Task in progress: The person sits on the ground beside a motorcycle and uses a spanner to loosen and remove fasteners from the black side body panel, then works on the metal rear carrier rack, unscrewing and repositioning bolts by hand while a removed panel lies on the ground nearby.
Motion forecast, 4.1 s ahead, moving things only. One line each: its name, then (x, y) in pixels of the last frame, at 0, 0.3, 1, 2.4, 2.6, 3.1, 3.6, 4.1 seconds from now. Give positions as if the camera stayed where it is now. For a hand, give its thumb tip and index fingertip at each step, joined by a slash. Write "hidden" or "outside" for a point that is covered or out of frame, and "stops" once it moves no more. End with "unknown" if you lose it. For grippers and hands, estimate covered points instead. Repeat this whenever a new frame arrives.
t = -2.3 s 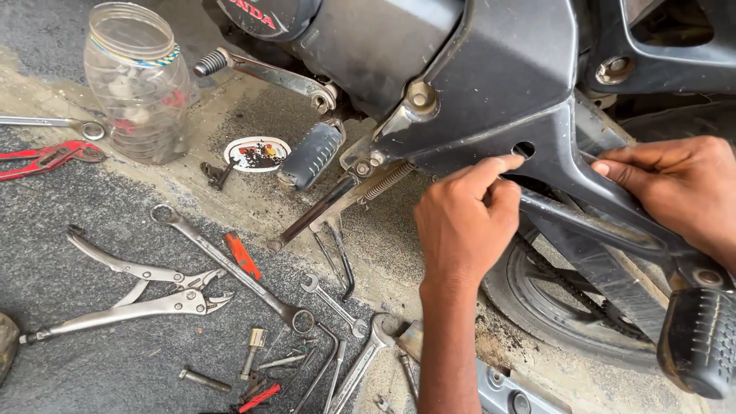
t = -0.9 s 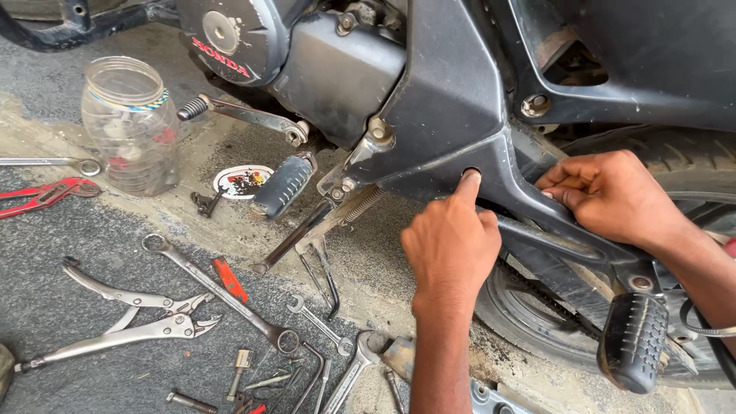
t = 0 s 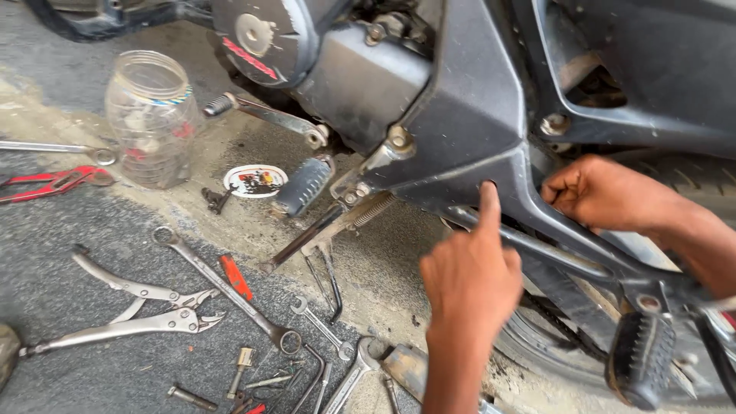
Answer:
dark flat open-ended spanner: hidden (541, 190) (534, 184) (555, 165) (554, 162) (559, 166) (551, 155) (560, 152)
left hand: (504, 247)/(484, 191) (506, 284)/(488, 283) (469, 229)/(458, 213) (503, 256)/(488, 273) (496, 253)/(482, 267) (487, 225)/(481, 223) (478, 222)/(475, 213) (476, 221)/(472, 223)
right hand: (568, 213)/(548, 216) (551, 209)/(537, 215) (549, 205)/(531, 206) (571, 162)/(570, 155) (569, 156)/(571, 150) (560, 175)/(571, 159) (573, 143)/(592, 124) (580, 141)/(581, 133)

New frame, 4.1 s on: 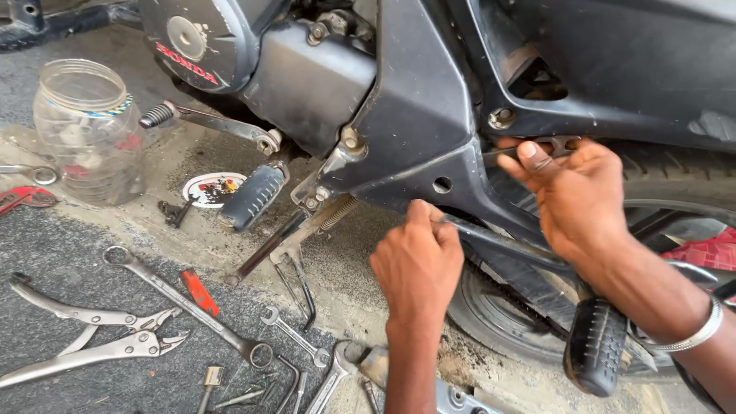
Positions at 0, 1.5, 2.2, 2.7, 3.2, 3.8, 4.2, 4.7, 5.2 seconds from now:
dark flat open-ended spanner: (508, 154) (505, 159) (513, 163) hidden hidden outside outside outside outside
left hand: (437, 223)/(434, 225) (444, 226)/(437, 228) (426, 220)/(424, 215) (465, 245)/(453, 247) (451, 406)/(449, 396) outside outside/(238, 412) outside outside
right hand: (524, 144)/(524, 136) (520, 154)/(521, 150) (525, 159)/(526, 150) unknown

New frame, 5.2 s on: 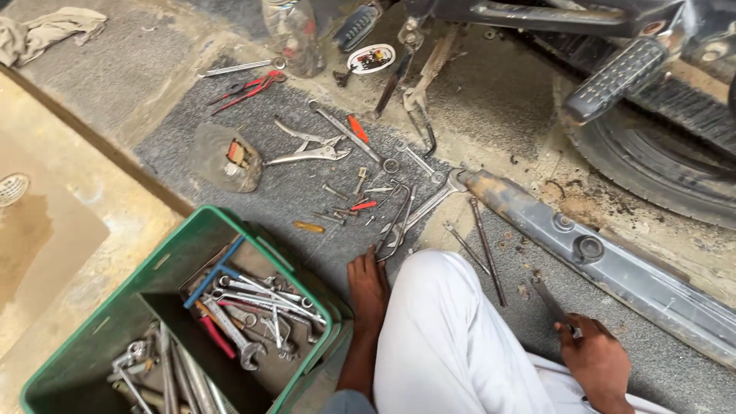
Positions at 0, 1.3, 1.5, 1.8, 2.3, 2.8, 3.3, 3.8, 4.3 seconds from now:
dark flat open-ended spanner: (554, 307) (541, 288) (540, 290) (536, 286) (537, 255) (493, 96) (488, 74) (506, 88) (497, 66)
left hand: (383, 261)/(372, 243) (368, 257)/(362, 254) (365, 257)/(359, 254) (368, 264)/(360, 260) (343, 264)/(341, 259) (464, 97)/(453, 94) (478, 67)/(489, 75) (496, 67)/(501, 69) (493, 53)/(490, 53)
right hand: (557, 323)/(566, 316) (544, 315)/(561, 302) (548, 319)/(563, 306) (551, 312)/(555, 306) (555, 274)/(556, 265) (502, 119)/(501, 112) (495, 110)/(492, 105) (510, 105)/(514, 98) (508, 81)/(510, 78)

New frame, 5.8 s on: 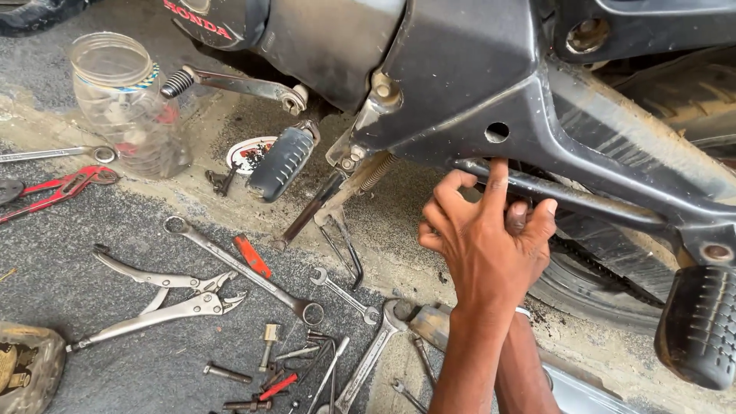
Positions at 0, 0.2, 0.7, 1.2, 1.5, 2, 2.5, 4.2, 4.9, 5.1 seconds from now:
dark flat open-ended spanner: hidden hidden hidden (698, 198) (692, 116) (619, 115) (646, 114) outside outside outside
left hand: (553, 209)/(503, 163) (550, 208)/(509, 164) (512, 198)/(505, 165) (507, 203)/(501, 137) (511, 216)/(515, 139) (511, 200)/(515, 152) (511, 196)/(519, 145) unknown
right hand: (508, 200)/(498, 208) (509, 203)/(500, 212) (516, 291)/(519, 282) outside outside (647, 112)/(646, 101) (693, 95)/(701, 87) outside outside outside

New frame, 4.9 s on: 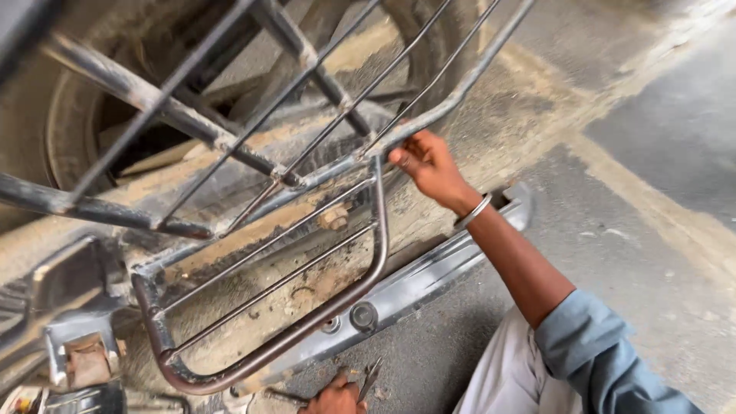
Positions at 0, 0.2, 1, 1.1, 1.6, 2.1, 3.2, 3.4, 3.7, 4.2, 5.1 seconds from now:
dark flat open-ended spanner: (369, 382) (365, 386) (354, 392) (349, 378) (292, 395) outside outside outside outside outside outside
left hand: (362, 407)/(352, 398) (358, 411)/(349, 404) (349, 409)/(342, 403) (346, 405)/(339, 403) (290, 382)/(288, 369) outside outside outside outside outside outside
right hand: (387, 154)/(385, 143) (393, 153)/(391, 139) (382, 155)/(381, 149) (381, 151)/(385, 151) (357, 299)/(361, 285) (208, 413)/(214, 412) outside outside outside outside outside

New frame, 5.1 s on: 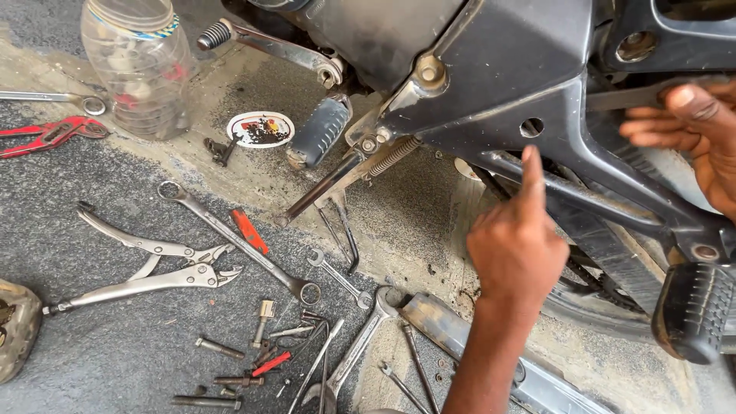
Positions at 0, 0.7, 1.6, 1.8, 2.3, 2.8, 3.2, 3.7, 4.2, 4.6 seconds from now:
dark flat open-ended spanner: (638, 98) (626, 123) (624, 123) (639, 110) (635, 109) (615, 102) (603, 118) (606, 119) (604, 114) (586, 117)
left hand: (533, 215)/(522, 152) (502, 209)/(517, 193) (508, 204)/(523, 194) (510, 205)/(526, 193) (508, 196)/(529, 129) (501, 172)/(518, 126) (503, 172)/(509, 127) (503, 168)/(512, 123) (504, 168)/(513, 115) (511, 166)/(510, 107)
right hand: (671, 95)/(648, 96) (630, 133)/(647, 149) (633, 136)/(635, 150) (668, 104)/(647, 103) (664, 99)/(657, 110) (636, 101)/(620, 105) (620, 116)/(612, 123) (624, 127)/(641, 140) (624, 123)/(637, 136) (609, 122)/(621, 137)

